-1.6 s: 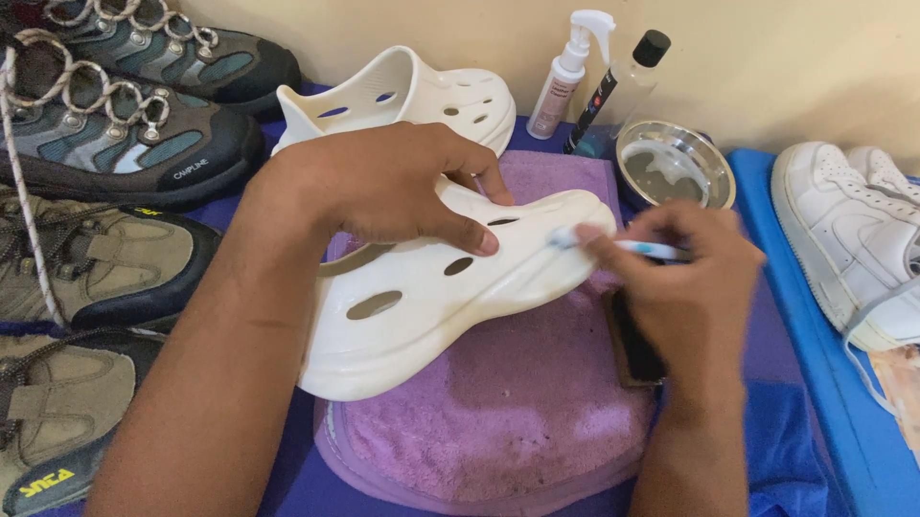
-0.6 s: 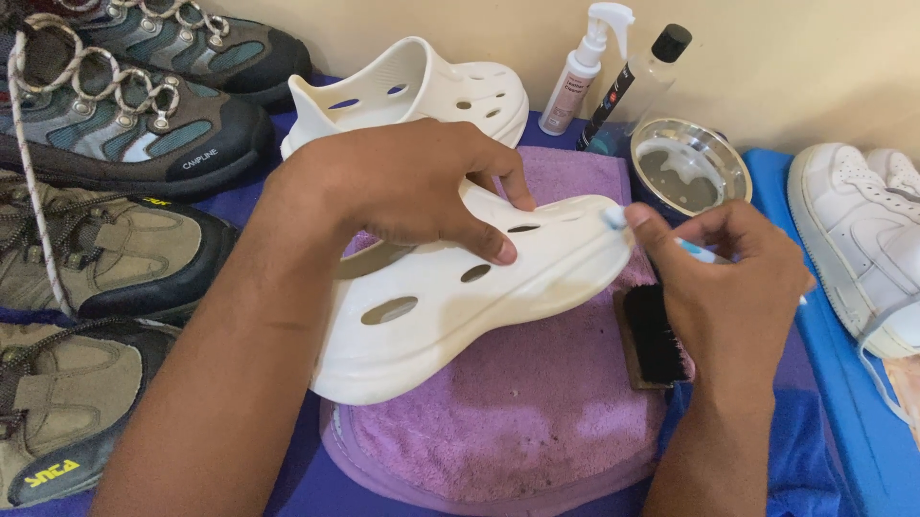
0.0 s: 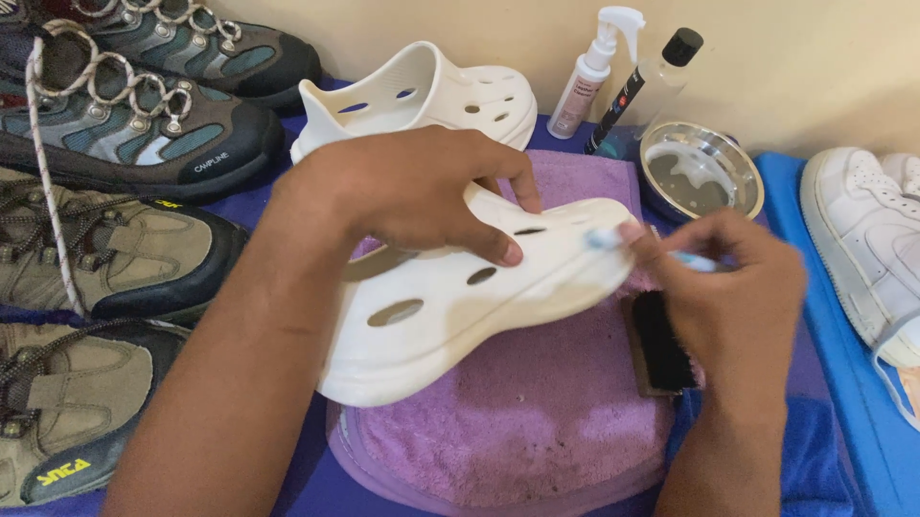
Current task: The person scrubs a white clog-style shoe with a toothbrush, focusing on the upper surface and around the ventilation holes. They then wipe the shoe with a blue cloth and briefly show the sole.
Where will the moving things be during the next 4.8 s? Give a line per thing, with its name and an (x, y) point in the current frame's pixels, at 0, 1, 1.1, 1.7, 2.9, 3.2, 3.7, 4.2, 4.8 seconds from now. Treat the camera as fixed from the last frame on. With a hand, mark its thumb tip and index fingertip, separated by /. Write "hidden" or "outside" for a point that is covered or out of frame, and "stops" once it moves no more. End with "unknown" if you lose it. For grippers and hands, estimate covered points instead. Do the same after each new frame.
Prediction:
white clog shoe: (471, 302) (457, 289) (457, 288) (459, 310) (458, 295) (466, 299) (485, 290) (468, 304) (463, 286)
white and teal toothbrush: (687, 260) (663, 254) (654, 251) (559, 267) (559, 279) hidden (712, 300) (701, 355) (704, 440)
blue cloth: (808, 460) (808, 460) (808, 460) (808, 460) (808, 460) (808, 460) (808, 460) (808, 460) (761, 453)
left hand: (510, 261)/(532, 215) (477, 205)/(517, 196) (481, 206)/(514, 195) (489, 208)/(527, 237) (472, 184)/(466, 206) (498, 212)/(490, 217) (505, 263)/(519, 201) (495, 297)/(528, 232) (629, 245)/(606, 236)
right hand: (628, 222)/(662, 257) (632, 227)/(671, 248) (627, 226)/(669, 246) (535, 240)/(599, 252) (604, 228)/(637, 246) (714, 215)/(680, 227) (711, 312)/(708, 288) (724, 349)/(727, 322) (699, 489)/(734, 442)

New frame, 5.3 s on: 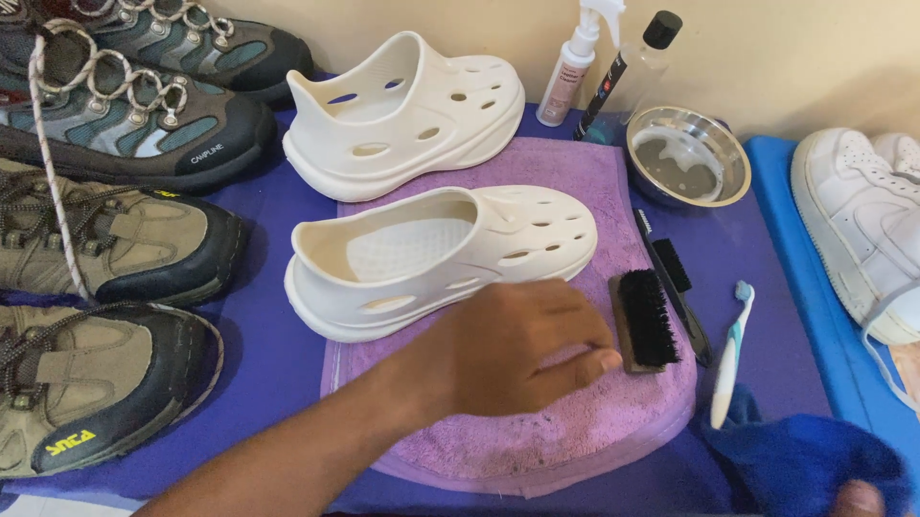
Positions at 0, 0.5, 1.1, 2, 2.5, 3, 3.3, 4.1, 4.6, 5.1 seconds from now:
white clog shoe: (443, 261) (443, 261) (443, 261) (469, 224) (453, 246) (483, 218) (492, 234) (484, 216) (486, 243) (475, 248)
blue cloth: (805, 462) (704, 419) (601, 399) (697, 385) (541, 234) (487, 278) (601, 230) (503, 278) (405, 422) (517, 311)
left hand: (613, 358)/(601, 357) (648, 399)/(676, 369) (620, 356)/(580, 364) (459, 163)/(419, 231) (465, 177)/(453, 235) (439, 159)/(438, 208) (447, 166)/(442, 226) (471, 223)/(409, 252) (465, 226)/(416, 260) (457, 222)/(398, 249)
right hand: (692, 354)/(716, 342) (788, 420)/(739, 428) (619, 390)/(635, 381) (700, 411)/(719, 349) (526, 275)/(550, 179) (517, 279)/(490, 214) (589, 226)/(632, 175) (515, 273)/(538, 222) (404, 405)/(390, 351) (517, 314)/(514, 298)

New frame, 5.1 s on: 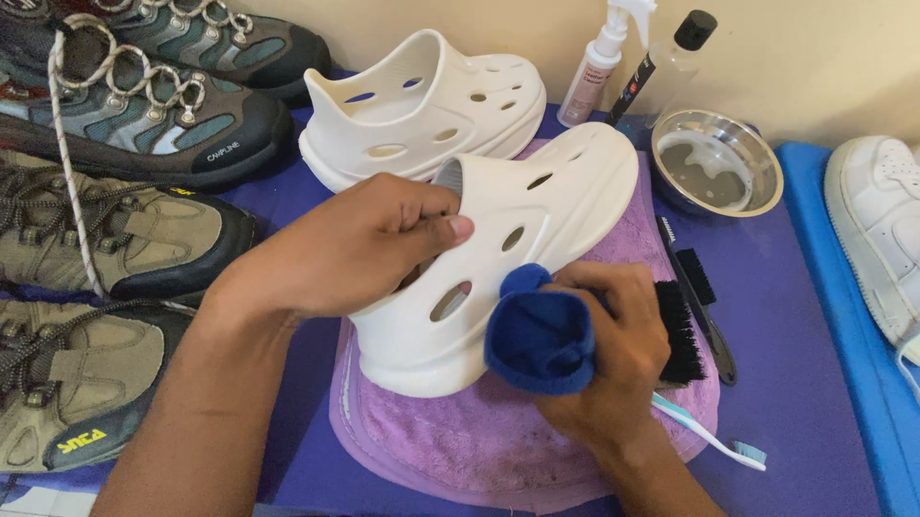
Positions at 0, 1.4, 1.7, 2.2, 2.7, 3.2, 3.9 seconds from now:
white clog shoe: (492, 256) (472, 297) (469, 296) (472, 301) (475, 300) (486, 292) (478, 307)
blue cloth: (539, 333) (641, 250) (529, 355) (649, 223) (508, 339) (440, 398) (678, 223)
left hand: (473, 227)/(412, 254) (458, 255)/(397, 282) (457, 257)/(395, 283) (463, 261)/(401, 288) (464, 261)/(405, 296) (469, 252)/(433, 287) (466, 280)/(414, 277)
right hand: (533, 326)/(531, 308) (625, 264)/(646, 228) (532, 323)/(531, 290) (629, 242)/(652, 231) (510, 338)/(520, 272) (470, 369)/(447, 312) (665, 247)/(661, 235)

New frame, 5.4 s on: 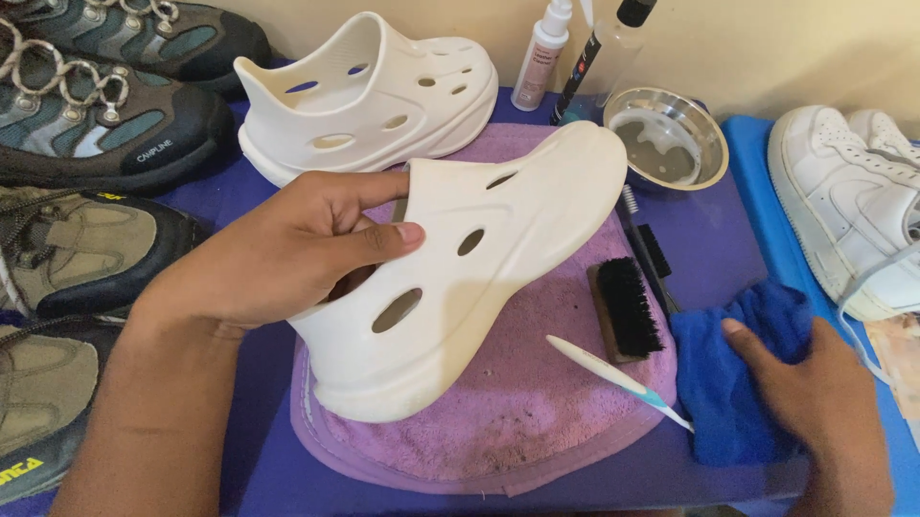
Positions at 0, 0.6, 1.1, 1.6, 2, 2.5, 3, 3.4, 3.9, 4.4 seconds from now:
white clog shoe: (457, 266) (520, 205) (509, 252) (504, 253) (491, 220) (446, 234) (478, 254) (480, 256) (470, 252) (478, 260)
white and teal toothbrush: (630, 385) (630, 385) (630, 385) (630, 385) (630, 385) (630, 385) (600, 372) (609, 372) (869, 253) (714, 182)
blue cloth: (740, 371) (773, 398) stops
left hand: (426, 237)/(471, 215) (437, 196)/(457, 188) (440, 228)/(474, 177) (365, 164)/(465, 152) (266, 201)/(436, 145) (351, 135)/(433, 107) (460, 211)/(387, 91) (477, 236)/(392, 86) (468, 234)/(398, 74) (461, 227)/(424, 108)
right hand: (738, 322)/(788, 333) (574, 276)/(630, 200) (562, 301)/(581, 249) (520, 314)/(550, 273) (488, 308)/(489, 282) (542, 412)/(595, 378) (602, 380)/(596, 350) (617, 387)/(609, 364) (839, 325)/(874, 255) (704, 183)/(703, 164)

